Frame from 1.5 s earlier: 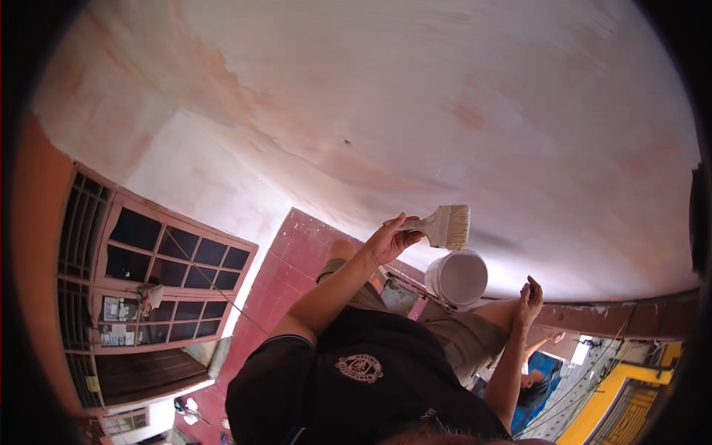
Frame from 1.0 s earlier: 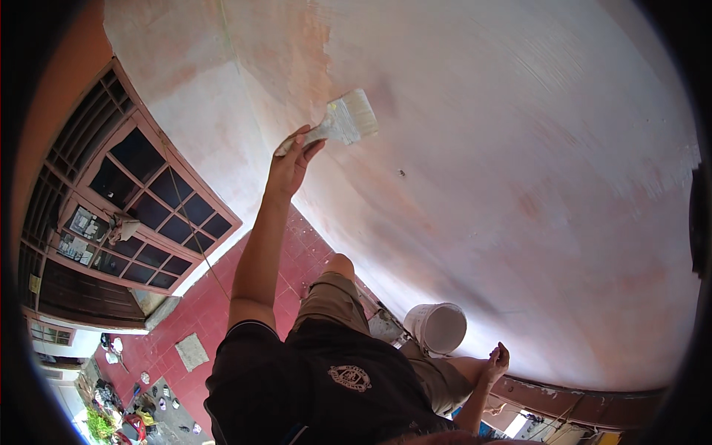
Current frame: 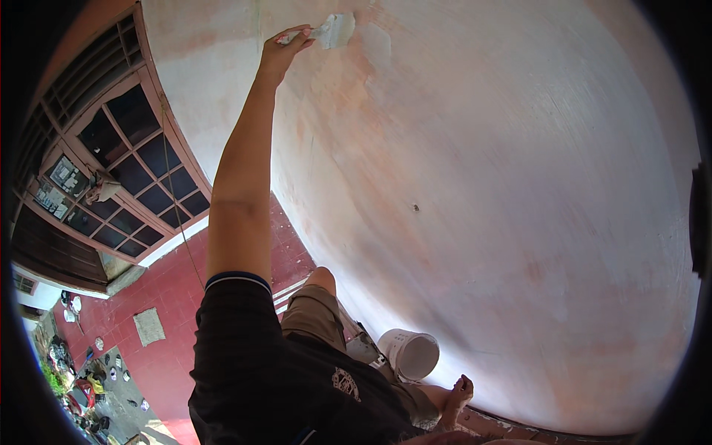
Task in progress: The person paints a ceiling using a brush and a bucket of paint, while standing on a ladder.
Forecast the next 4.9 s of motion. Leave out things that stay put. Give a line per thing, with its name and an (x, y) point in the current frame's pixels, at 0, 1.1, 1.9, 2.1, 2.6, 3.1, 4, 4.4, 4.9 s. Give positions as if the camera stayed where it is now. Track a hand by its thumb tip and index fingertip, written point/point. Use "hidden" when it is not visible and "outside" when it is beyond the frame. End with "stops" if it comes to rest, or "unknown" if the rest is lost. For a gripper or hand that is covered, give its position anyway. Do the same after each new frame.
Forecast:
wide white paintbrush: (328, 32) (325, 24) (416, 105) (356, 63) (361, 69) (437, 159) (396, 67) (468, 157) (329, 38)
left hand: (308, 25)/(312, 25) (317, 19)/(315, 17) (381, 94)/(386, 89) (325, 55)/(331, 52) (357, 82)/(352, 73) (409, 157)/(418, 146) (394, 88)/(388, 72) (435, 153)/(442, 142) (316, 31)/(312, 28)

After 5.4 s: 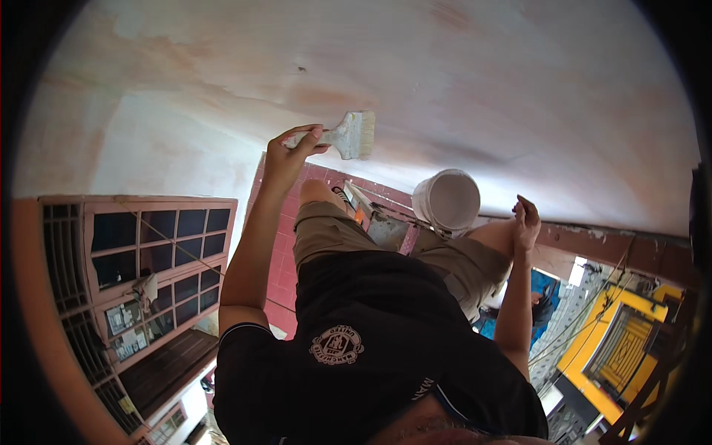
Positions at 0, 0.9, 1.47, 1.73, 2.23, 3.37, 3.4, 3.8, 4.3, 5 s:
wide white paintbrush: (343, 136) (445, 200) (444, 203) (445, 204) (452, 199) (447, 194) (448, 193) (443, 190) (442, 191) (343, 121)
left hand: (317, 126)/(321, 124) (457, 188)/(446, 193) (456, 193)/(446, 195) (456, 194)/(445, 197) (454, 189)/(448, 191) (431, 177)/(431, 181) (431, 177)/(430, 181) (421, 174)/(424, 181) (416, 174)/(422, 180) (299, 136)/(313, 125)

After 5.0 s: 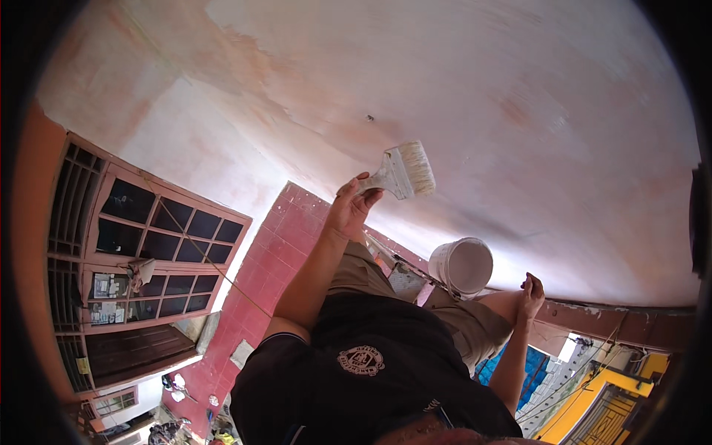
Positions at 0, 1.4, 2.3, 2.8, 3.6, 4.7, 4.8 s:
wide white paintbrush: (394, 174) (217, 54) (204, 58) (271, 60) (228, 57) (239, 72) (253, 72)
left hand: (352, 177)/(366, 171) (213, 62)/(209, 59) (198, 62)/(199, 59) (255, 78)/(253, 69) (224, 66)/(221, 64) (236, 82)/(233, 80) (257, 84)/(251, 82)

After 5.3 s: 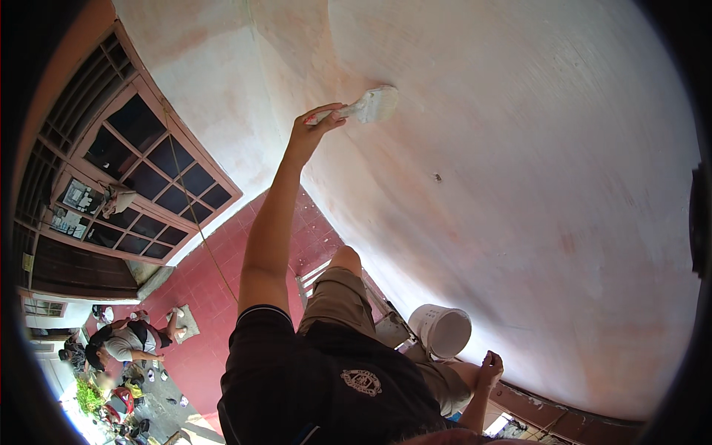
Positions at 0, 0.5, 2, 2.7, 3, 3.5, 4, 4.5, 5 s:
wide white paintbrush: (366, 107) (338, 81) (436, 146) (320, 26) (429, 93) (482, 274) (455, 312) (448, 329) (437, 325)
left hand: (337, 108)/(341, 103) (333, 94)/(329, 87) (403, 149)/(408, 137) (318, 33)/(311, 29) (418, 125)/(413, 105) (457, 273)/(467, 262) (457, 302)/(455, 299) (459, 326)/(452, 324) (448, 322)/(438, 321)

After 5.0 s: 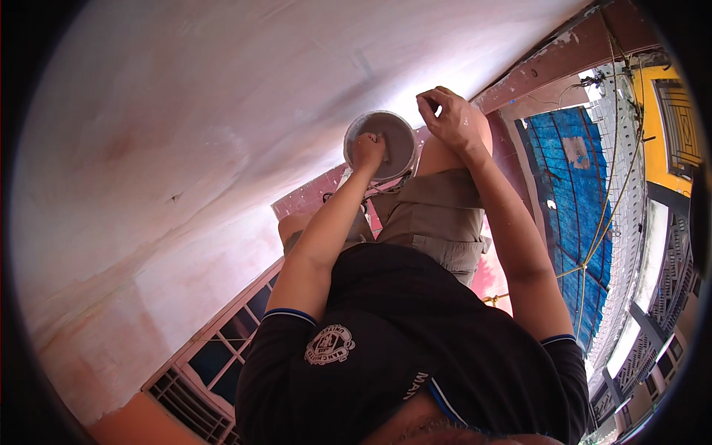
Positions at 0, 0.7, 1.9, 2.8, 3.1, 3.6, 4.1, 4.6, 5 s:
wide white paintbrush: (382, 147) (372, 148) (366, 140) (218, 215) (191, 226) (179, 221) (177, 222) (164, 245) (163, 232)
left hand: (380, 132)/(377, 143) (347, 144)/(352, 144) (344, 143)/(351, 141) (222, 247)/(219, 234) (201, 253)/(197, 243) (189, 247)/(188, 237) (184, 240)/(189, 241) (173, 251)/(176, 256) (178, 234)/(182, 238)
right hand: (422, 96)/(422, 97) (422, 95)/(423, 95) (423, 93)/(424, 90) (436, 88)/(436, 85) (437, 88)/(437, 85) (437, 87)/(437, 84) (435, 90)/(437, 87) stops

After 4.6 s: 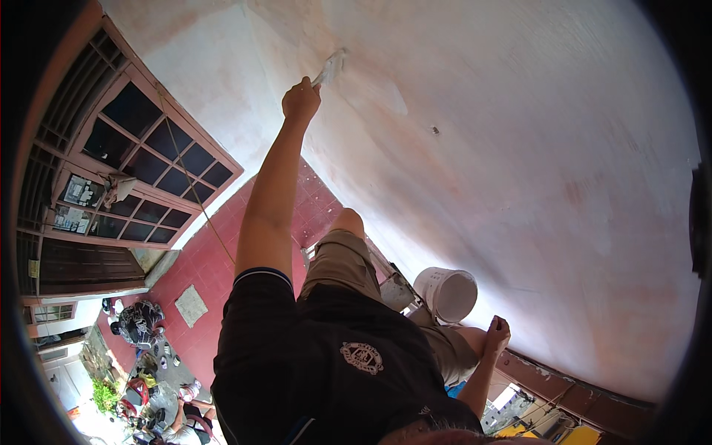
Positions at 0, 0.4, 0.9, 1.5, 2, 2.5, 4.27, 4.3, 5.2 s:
wide white paintbrush: (327, 70) (358, 80) (406, 137) (309, 67) (347, 96) (297, 72) (300, 179) (300, 174) (317, 65)
left hand: (320, 83)/(309, 84) (355, 101)/(347, 104) (384, 149)/(378, 144) (302, 78)/(296, 81) (338, 118)/(332, 115) (296, 84)/(292, 87) (292, 187)/(292, 195) (298, 183)/(298, 191) (304, 71)/(300, 71)

